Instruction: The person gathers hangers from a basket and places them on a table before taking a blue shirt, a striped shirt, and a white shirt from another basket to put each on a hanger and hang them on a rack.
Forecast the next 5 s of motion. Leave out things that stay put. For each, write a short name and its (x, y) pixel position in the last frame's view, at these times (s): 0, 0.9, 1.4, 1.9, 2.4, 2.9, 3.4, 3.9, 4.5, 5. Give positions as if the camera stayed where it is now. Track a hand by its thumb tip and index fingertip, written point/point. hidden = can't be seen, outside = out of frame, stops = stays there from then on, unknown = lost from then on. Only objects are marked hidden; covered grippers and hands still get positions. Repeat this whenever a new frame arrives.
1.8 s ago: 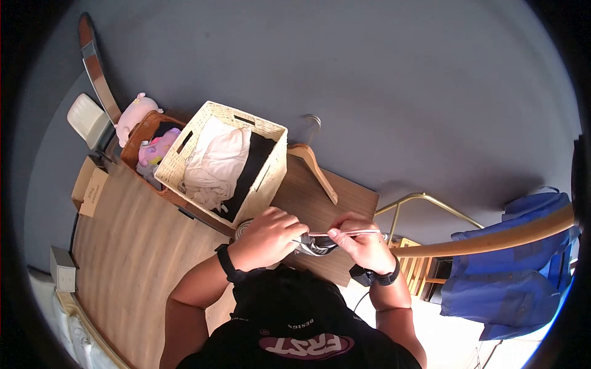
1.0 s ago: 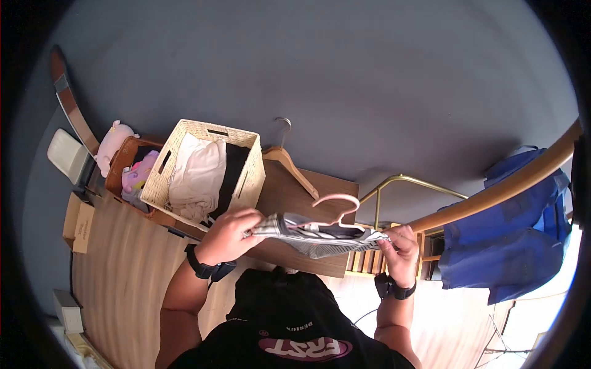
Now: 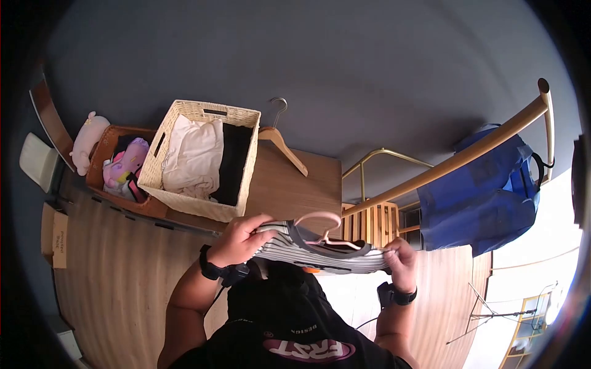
black-and-white striped T-shirt with orange patch: (321, 256) (335, 233) (310, 246) (290, 253) (298, 254) (284, 254) (274, 258) (272, 272) (286, 259) (291, 276)
pink hanger: (325, 240) (374, 209) (360, 218) (340, 230) (353, 221) (341, 219) (326, 220) (329, 257) (348, 264) (331, 268)
left hand: (273, 235)/(275, 221) (242, 224)/(236, 206) (233, 248)/(222, 225) (198, 227)/(204, 221) (224, 248)/(221, 231) (196, 230)/(209, 231) (189, 225)/(195, 237) (214, 227)/(223, 236) (207, 236)/(207, 225) (261, 272)/(257, 265)
right hand: (389, 249)/(390, 252) (418, 236)/(413, 246) (399, 241)/(394, 244) (390, 242)/(387, 249) (388, 239)/(384, 244) (380, 240)/(375, 240) (342, 262)/(342, 252) (320, 267)/(316, 264) (344, 266)/(341, 270) (328, 272)/(332, 277)

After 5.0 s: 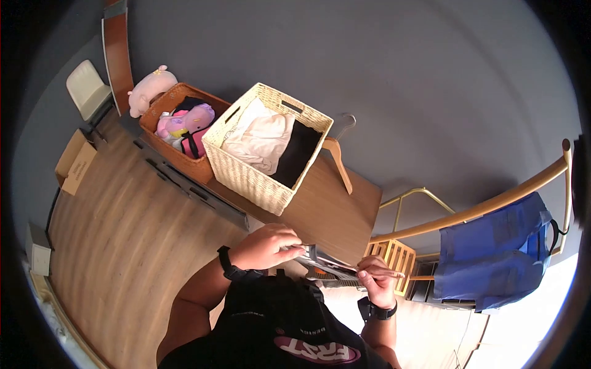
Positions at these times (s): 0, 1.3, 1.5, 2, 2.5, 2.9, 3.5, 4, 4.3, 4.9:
black-and-white striped T-shirt with orange patch: (325, 267) (313, 244) (312, 243) (319, 237) (315, 253) (318, 251) (324, 253) (393, 270) (438, 294) (511, 251)
pink hanger: (363, 270) (322, 207) (318, 200) (350, 215) (356, 221) (357, 221) (369, 226) (454, 265) (494, 288) (558, 238)
left hand: (300, 253)/(298, 247) (267, 218)/(266, 213) (262, 216)/(261, 211) (290, 219)/(287, 212) (299, 225)/(295, 217) (304, 223)/(298, 218) (314, 226)/(308, 220) (297, 235)/(298, 227) (254, 261)/(252, 259) (240, 261)/(237, 261)
right hand: (359, 273)/(360, 279) (386, 256)/(381, 255) (394, 255)/(389, 254) (382, 254)/(395, 237) (378, 258)/(381, 255) (382, 261)/(382, 258) (384, 268)/(392, 258) (439, 304)/(439, 302) (469, 327)/(469, 326) (542, 274)/(539, 276)

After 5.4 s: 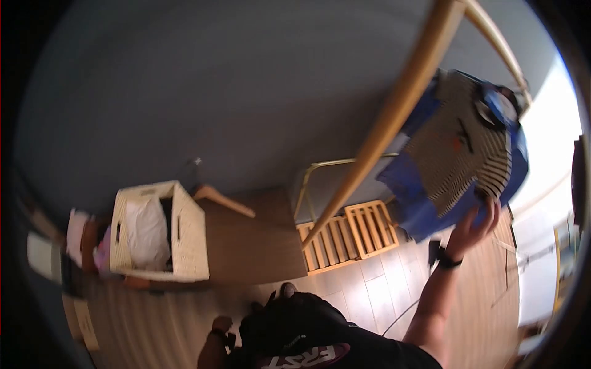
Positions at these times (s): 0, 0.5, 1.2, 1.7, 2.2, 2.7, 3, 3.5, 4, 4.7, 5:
white shirt: (148, 234) (148, 234) (148, 234) (148, 234) (148, 234) (148, 226) (146, 227) (145, 226) (144, 232) (107, 177) (131, 175)
left hand: (232, 325)/(230, 325) (228, 294)/(227, 298) (127, 256)/(125, 256) (129, 247)/(127, 249) (146, 220)/(144, 219) (167, 228)/(160, 227) (165, 226)/(161, 227) (164, 224)/(161, 225) (147, 214)/(147, 219) (83, 154)/(89, 148) (127, 141)/(133, 142)
right hand: (478, 205)/(488, 195) (314, 276)/(312, 270) (276, 263)/(273, 246) (264, 267)/(270, 247) (265, 264)/(270, 247) (262, 260)/(269, 247) (263, 260)/(270, 247) (263, 260)/(268, 247) (265, 261)/(269, 247) (249, 236)/(252, 232) (254, 217)/(246, 217)

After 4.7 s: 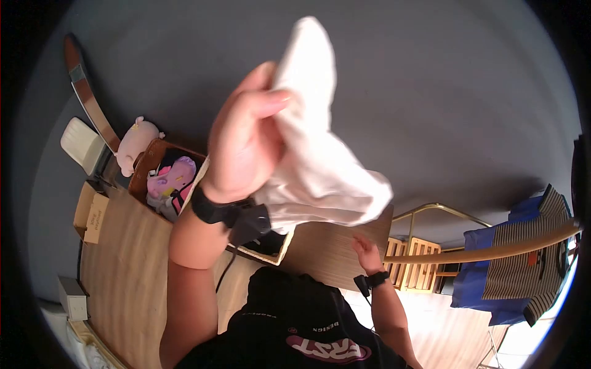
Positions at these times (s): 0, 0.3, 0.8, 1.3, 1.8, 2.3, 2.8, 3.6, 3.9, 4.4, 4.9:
white shirt: (314, 161) (445, 237) (380, 252) (369, 250) (353, 246) (364, 244) (384, 226) (354, 240) (349, 241) (359, 235) (365, 225)
left hand: (278, 94)/(294, 89) (425, 157)/(423, 161) (337, 215)/(336, 209) (347, 240)/(350, 221) (343, 216)/(339, 211) (341, 214)/(339, 212) (351, 214)/(344, 200) (349, 229)/(346, 219) (351, 233)/(352, 224) (346, 241)/(346, 231) (343, 191)/(344, 192)
right hand: (353, 244)/(354, 238) (374, 233)/(362, 226) (394, 249)/(390, 241) (390, 257)/(389, 239) (393, 259)/(404, 250) (316, 252)/(317, 239) (396, 253)/(392, 224) (377, 248)/(379, 236) (365, 241)/(379, 216) (402, 233)/(404, 226) (404, 248)/(404, 248)

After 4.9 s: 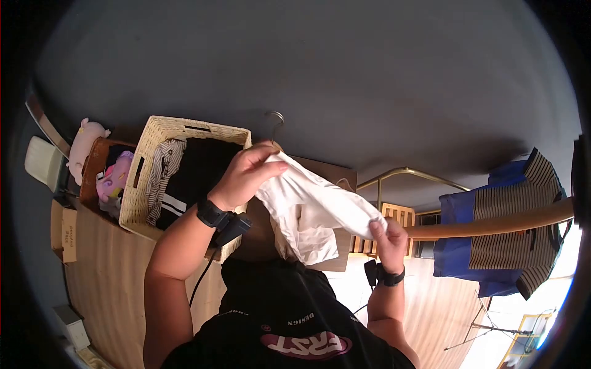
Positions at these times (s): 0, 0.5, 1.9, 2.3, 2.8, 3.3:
white shirt: (312, 208) (319, 222) (306, 227) (300, 221) (283, 206) (292, 233)
left hand: (282, 166)/(283, 167) (301, 245)/(329, 220) (286, 233)/(292, 221) (279, 185)/(280, 173) (247, 153)/(253, 163) (298, 213)/(303, 197)
right hand: (372, 226)/(372, 226) (315, 260)/(317, 249) (316, 258)/(317, 247) (338, 248)/(340, 245) (316, 254)/(311, 240) (302, 228)/(308, 201)

